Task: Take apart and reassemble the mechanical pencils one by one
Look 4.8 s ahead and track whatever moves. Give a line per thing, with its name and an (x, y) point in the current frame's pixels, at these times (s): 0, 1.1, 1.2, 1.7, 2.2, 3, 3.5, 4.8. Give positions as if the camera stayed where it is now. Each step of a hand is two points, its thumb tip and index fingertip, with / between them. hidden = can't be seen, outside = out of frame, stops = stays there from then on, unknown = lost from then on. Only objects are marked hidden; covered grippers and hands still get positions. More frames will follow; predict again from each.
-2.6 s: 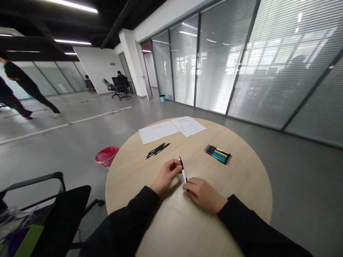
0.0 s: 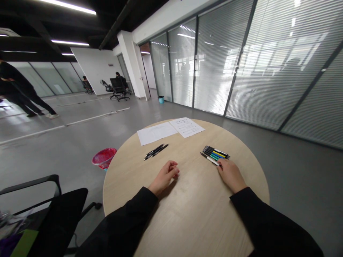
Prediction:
black mechanical pencil: (160, 151) (160, 151) (160, 151) (160, 151) (160, 150) (163, 155) (178, 167) (184, 165)
left hand: (179, 170)/(177, 166) (179, 170)/(178, 169) (179, 170)/(178, 169) (174, 167)/(174, 168) (155, 158)/(156, 156) (159, 160)/(158, 161) (180, 175)/(179, 172) (173, 166)/(175, 165)
right hand: (220, 165)/(217, 165) (222, 164)/(222, 164) (222, 164)/(222, 164) (221, 162)/(221, 163) (209, 169)/(209, 172) (208, 170)/(208, 174) (202, 175)/(202, 177) (197, 164)/(194, 167)

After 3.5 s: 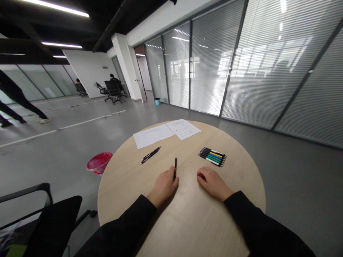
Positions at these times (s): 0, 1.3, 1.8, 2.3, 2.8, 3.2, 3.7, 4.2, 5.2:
black mechanical pencil: (175, 170) (181, 168) (181, 169) (182, 170) (182, 169) stops
left hand: (178, 178)/(177, 175) (171, 170)/(173, 168) (171, 172)/(173, 171) (171, 172)/(173, 172) (172, 172)/(173, 172) (171, 171)/(172, 171) (171, 171)/(172, 170) (171, 171)/(172, 170) (170, 169)/(171, 167)
right hand: (200, 177)/(199, 180) (194, 166)/(192, 170) (194, 167)/(191, 169) (194, 167)/(191, 169) (195, 166)/(191, 167) stops

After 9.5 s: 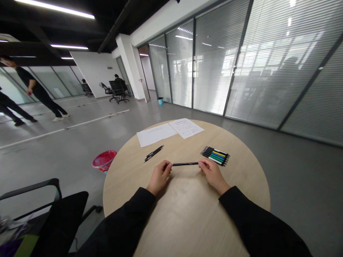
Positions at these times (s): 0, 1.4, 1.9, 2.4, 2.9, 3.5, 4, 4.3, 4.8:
black mechanical pencil: (185, 163) (185, 164) (185, 165) (182, 167) (189, 166) (187, 167) (187, 168) (188, 167) (189, 175)
left hand: (172, 164)/(172, 169) (172, 164)/(172, 170) (174, 166)/(173, 169) (172, 162)/(171, 164) (177, 170)/(178, 172) (174, 167)/(173, 177) (174, 166)/(173, 178) (177, 170)/(176, 175) (180, 181)/(177, 188)
right hand: (199, 162)/(199, 167) (200, 163)/(199, 168) (196, 165)/(194, 164) (193, 173)/(192, 174) (200, 161)/(201, 170) (196, 166)/(198, 173) (197, 168)/(198, 173) (199, 164)/(205, 174) (198, 165)/(206, 175)

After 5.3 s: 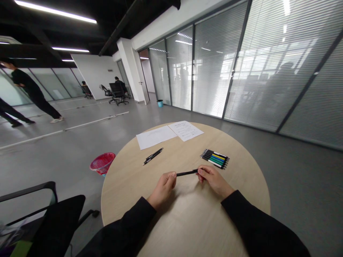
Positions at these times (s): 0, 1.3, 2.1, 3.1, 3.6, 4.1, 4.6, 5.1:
left hand: (176, 172)/(172, 187) (173, 169)/(175, 169) (173, 169)/(174, 167) (175, 172)/(174, 170) (172, 168)/(172, 174) (173, 169)/(172, 171) stops
right hand: (198, 170)/(200, 177) (197, 171)/(198, 170) stops

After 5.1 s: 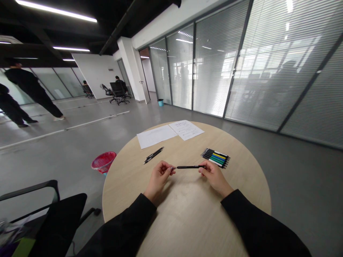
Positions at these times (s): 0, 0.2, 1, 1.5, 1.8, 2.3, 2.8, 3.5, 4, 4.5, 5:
black mechanical pencil: (190, 167) (190, 167) (190, 167) (191, 165) (194, 163) (194, 163) (192, 166) (190, 167) (192, 166) (193, 165) (196, 162)
left hand: (173, 167)/(171, 168) (173, 169)/(170, 170) (175, 170)/(175, 169) (169, 165)/(168, 169) (173, 170)/(171, 170) (174, 174)/(175, 174) (171, 169)/(172, 166) (172, 168)/(171, 171) (169, 165)/(168, 168) (168, 166)/(166, 165) (171, 171)/(171, 172)
right hand: (199, 168)/(199, 168) (199, 169)/(199, 168) (200, 168)/(199, 168) (201, 166)/(201, 166) (203, 165)/(203, 164) (203, 165)/(204, 165) (201, 167)/(202, 167) (200, 169)/(200, 168) (201, 167)/(201, 167) (202, 167)/(202, 165) (205, 164)/(206, 162)

